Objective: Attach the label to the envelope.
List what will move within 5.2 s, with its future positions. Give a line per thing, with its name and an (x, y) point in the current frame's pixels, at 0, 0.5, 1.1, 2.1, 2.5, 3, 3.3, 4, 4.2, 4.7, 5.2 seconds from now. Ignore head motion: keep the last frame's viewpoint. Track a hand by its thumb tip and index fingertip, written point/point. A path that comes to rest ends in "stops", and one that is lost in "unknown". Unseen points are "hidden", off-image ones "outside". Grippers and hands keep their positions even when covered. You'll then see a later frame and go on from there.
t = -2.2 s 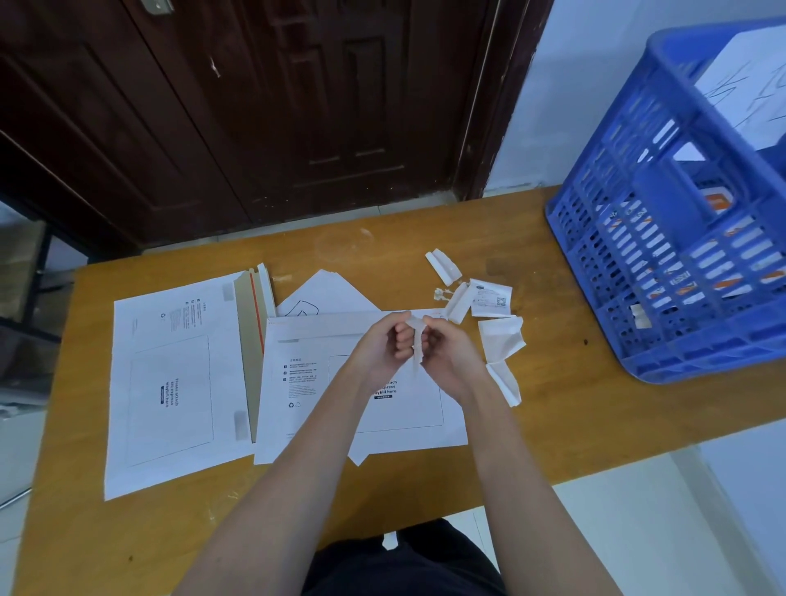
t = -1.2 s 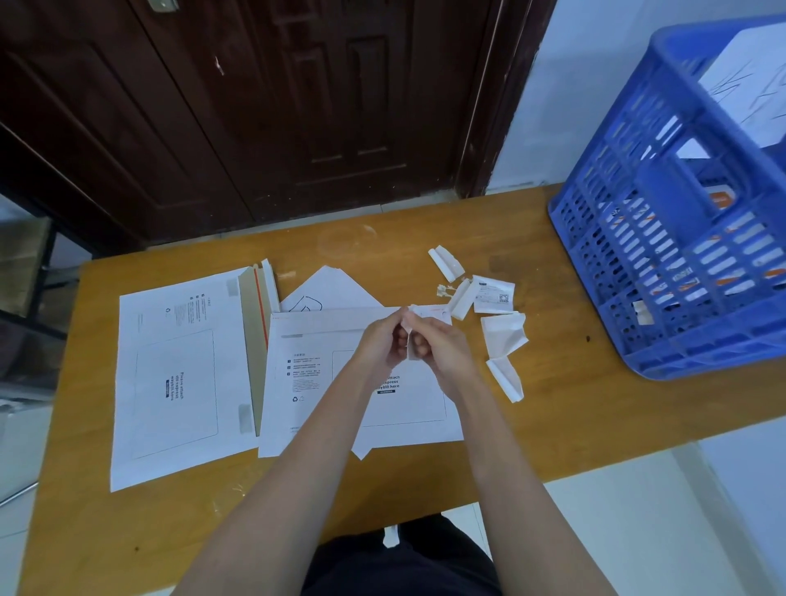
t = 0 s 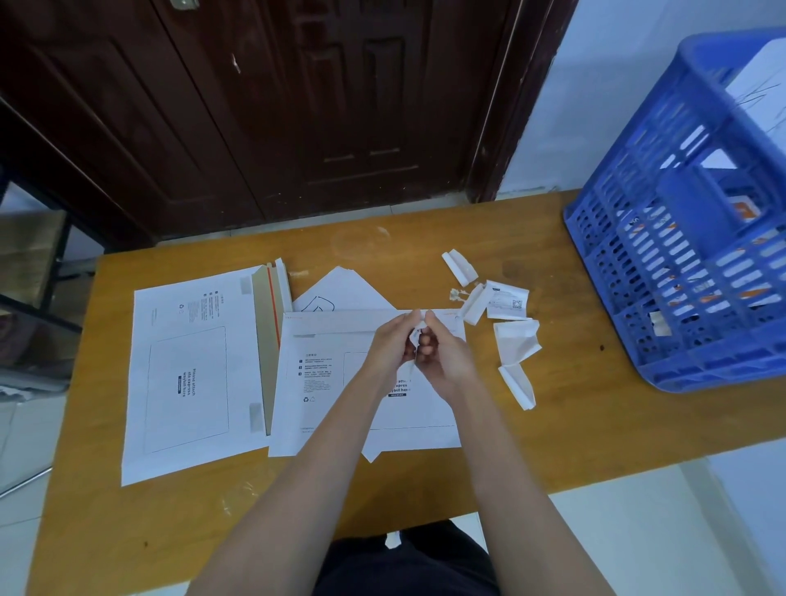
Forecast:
white shipping label: (418, 332) (408, 336) (411, 331) (411, 320) (412, 338) (415, 330) (409, 336) (396, 349) (382, 346) (363, 349) (321, 331)
label backing paper: hidden hidden hidden hidden hidden hidden hidden (412, 353) (410, 353) (412, 356) (474, 363)
left hand: (419, 313)/(429, 326) (410, 310)/(412, 335) (405, 311)/(399, 337) (406, 314)/(413, 330) (406, 311)/(412, 332) (410, 328)/(408, 339) (412, 303)/(415, 334) (384, 329)/(384, 349) (365, 329)/(365, 343) (337, 338)/(331, 349) (292, 327)/(291, 332)
right hand: (428, 312)/(420, 335) (413, 321)/(410, 339) (415, 323)/(414, 338) (417, 323)/(419, 336) (411, 318)/(416, 337) (430, 307)/(418, 338) (419, 309)/(410, 344) (423, 327)/(421, 359) (430, 330)/(430, 362) (436, 337)/(435, 367) (484, 339)/(478, 365)

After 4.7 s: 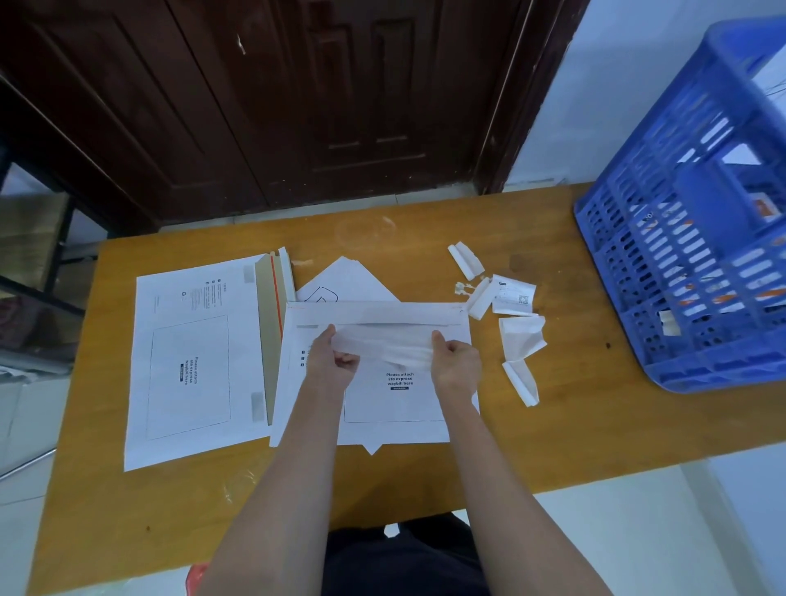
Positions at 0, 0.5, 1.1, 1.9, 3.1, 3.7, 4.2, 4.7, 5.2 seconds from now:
white shipping label: (366, 342) (324, 322) (490, 332) (468, 325) (393, 369) stops
label backing paper: (415, 349) (477, 358) (485, 378) (519, 332) stops
left hand: (340, 330)/(334, 341) (295, 317)/(294, 322) (494, 303)/(491, 311) (459, 327)/(463, 328) (384, 368)/(383, 353) (386, 365)/(387, 347) stops
right hand: (440, 332)/(439, 361) (489, 335)/(482, 360) (514, 357)/(498, 358) (446, 332)/(449, 330) (417, 376)/(409, 355) (421, 377)/(409, 351) (421, 372)/(410, 348) (420, 371)/(412, 348) (424, 369)/(414, 343)

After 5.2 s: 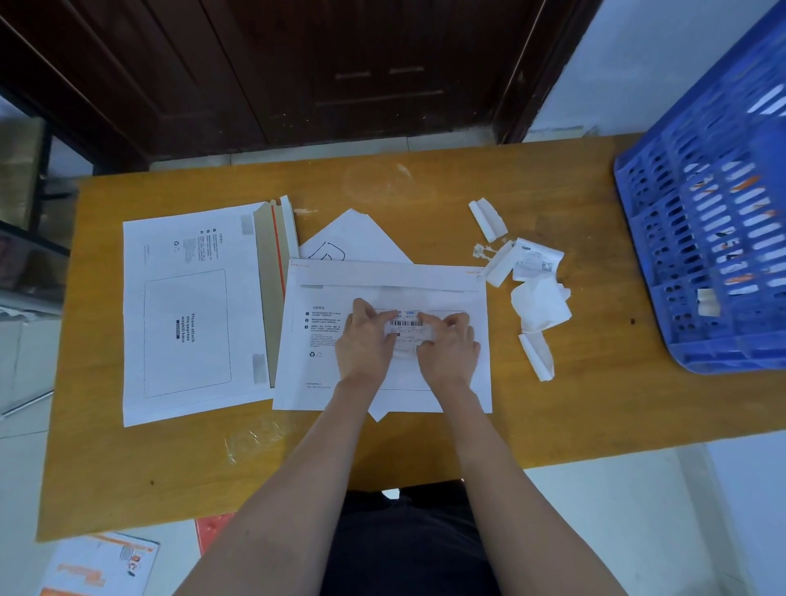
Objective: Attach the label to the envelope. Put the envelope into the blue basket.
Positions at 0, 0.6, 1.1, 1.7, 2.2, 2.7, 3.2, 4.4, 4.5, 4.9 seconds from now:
white shipping label: (407, 335) (408, 340) (408, 350) (406, 350) (407, 351) (403, 355) (393, 323) hidden hidden hidden
sealed white-and-orange courier envelope: (384, 335) (384, 335) (384, 335) (384, 335) (384, 335) (378, 341) (384, 331) (394, 295) (395, 291) (419, 296)
left hand: (393, 332)/(392, 308) (387, 349)/(394, 309) (395, 389)/(388, 309) (394, 386)/(395, 310) (364, 344)/(348, 305) (305, 336)/(269, 334) (506, 287)/(443, 258) unknown
right hand: (435, 338)/(426, 309) (422, 349)/(435, 308) (417, 379)/(440, 316) (426, 385)/(425, 308) (447, 358)/(463, 305) (468, 345)/(486, 345) (484, 294)/(452, 298) unknown

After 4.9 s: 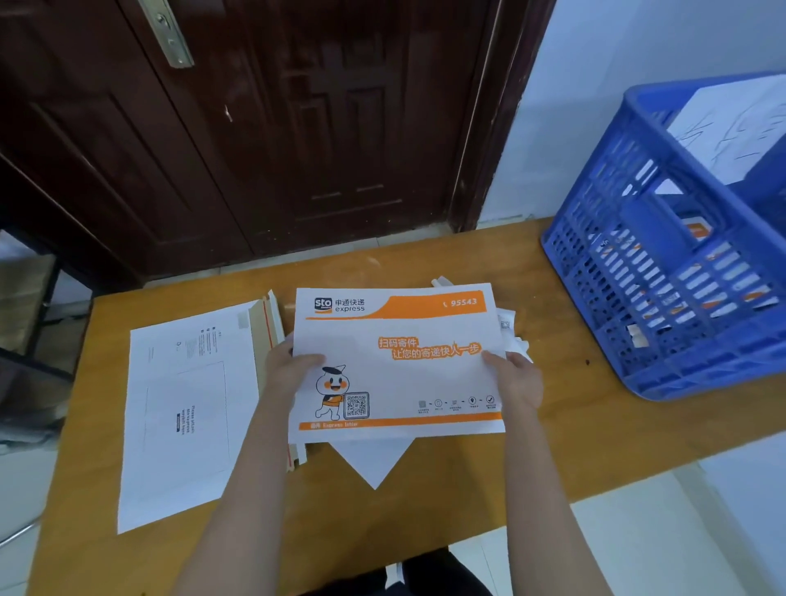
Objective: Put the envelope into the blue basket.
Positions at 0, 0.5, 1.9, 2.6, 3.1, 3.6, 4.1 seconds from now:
sealed white-and-orange courier envelope: (398, 361) (428, 365) outside (736, 225) (680, 264) (672, 270) (678, 268)
left hand: (324, 361)/(318, 346) (357, 331)/(354, 324) outside (677, 219)/(650, 218) (639, 263)/(611, 267) (627, 271)/(594, 279) (619, 254)/(593, 277)
right hand: (486, 354)/(489, 359) (529, 359)/(532, 367) outside outside (732, 260)/(740, 259) (724, 264)/(732, 265) (738, 251)/(740, 254)

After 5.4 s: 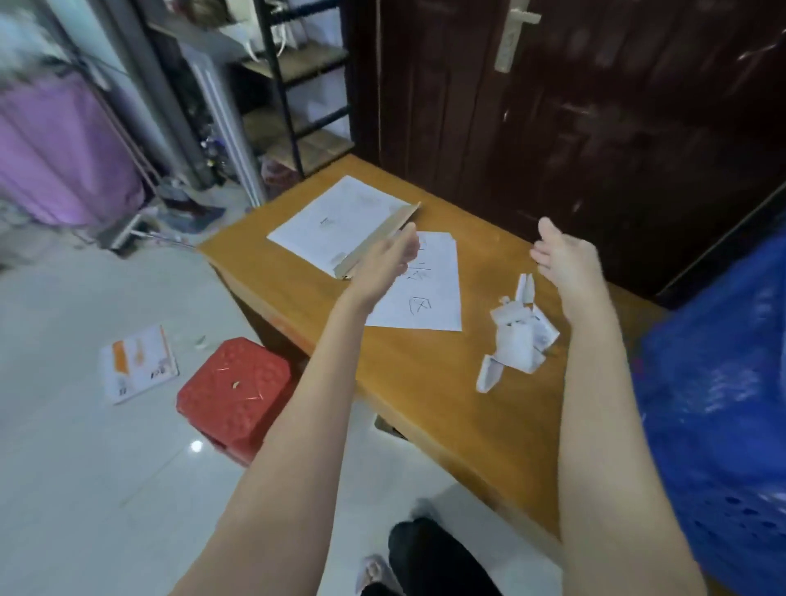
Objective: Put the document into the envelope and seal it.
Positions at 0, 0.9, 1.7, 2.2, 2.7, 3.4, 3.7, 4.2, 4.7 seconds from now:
white envelope with open brown flap: (340, 226) (340, 226) (346, 226) (364, 218) (378, 244) (383, 250) (373, 246) (368, 242) (361, 248)
left hand: (415, 225)/(424, 245) (343, 214)/(335, 221) (326, 230)/(296, 219) (335, 207)/(312, 210) (351, 228)/(332, 227) (417, 255)/(411, 232) (406, 248)/(412, 233) (388, 245)/(396, 232) (381, 253)/(398, 251)
right hand: (535, 217)/(524, 236) (402, 236)/(396, 250) (380, 245)/(381, 242) (404, 243)/(407, 236) (426, 260)/(429, 260) (428, 260)/(426, 257) (422, 252)/(418, 250) (419, 252)/(414, 254) (429, 284)/(465, 286)

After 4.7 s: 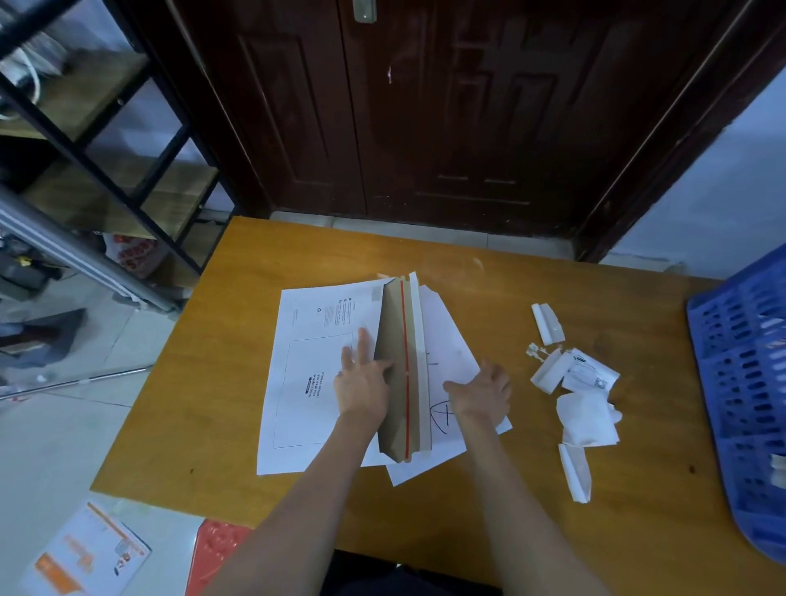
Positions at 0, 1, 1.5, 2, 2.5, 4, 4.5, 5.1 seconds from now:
white envelope with open brown flap: (338, 375) (394, 361) (384, 369) (373, 358) (362, 349) (347, 360) stops
white document with handwriting: (445, 381) (445, 381) (445, 381) (445, 381) (445, 381) (474, 355) (512, 343) (518, 333)
left hand: (372, 376)/(389, 356) (378, 360)/(404, 312) (392, 368)/(420, 339) unknown
right hand: (449, 382)/(488, 360) (391, 363)/(383, 339) (409, 361)/(383, 372) unknown

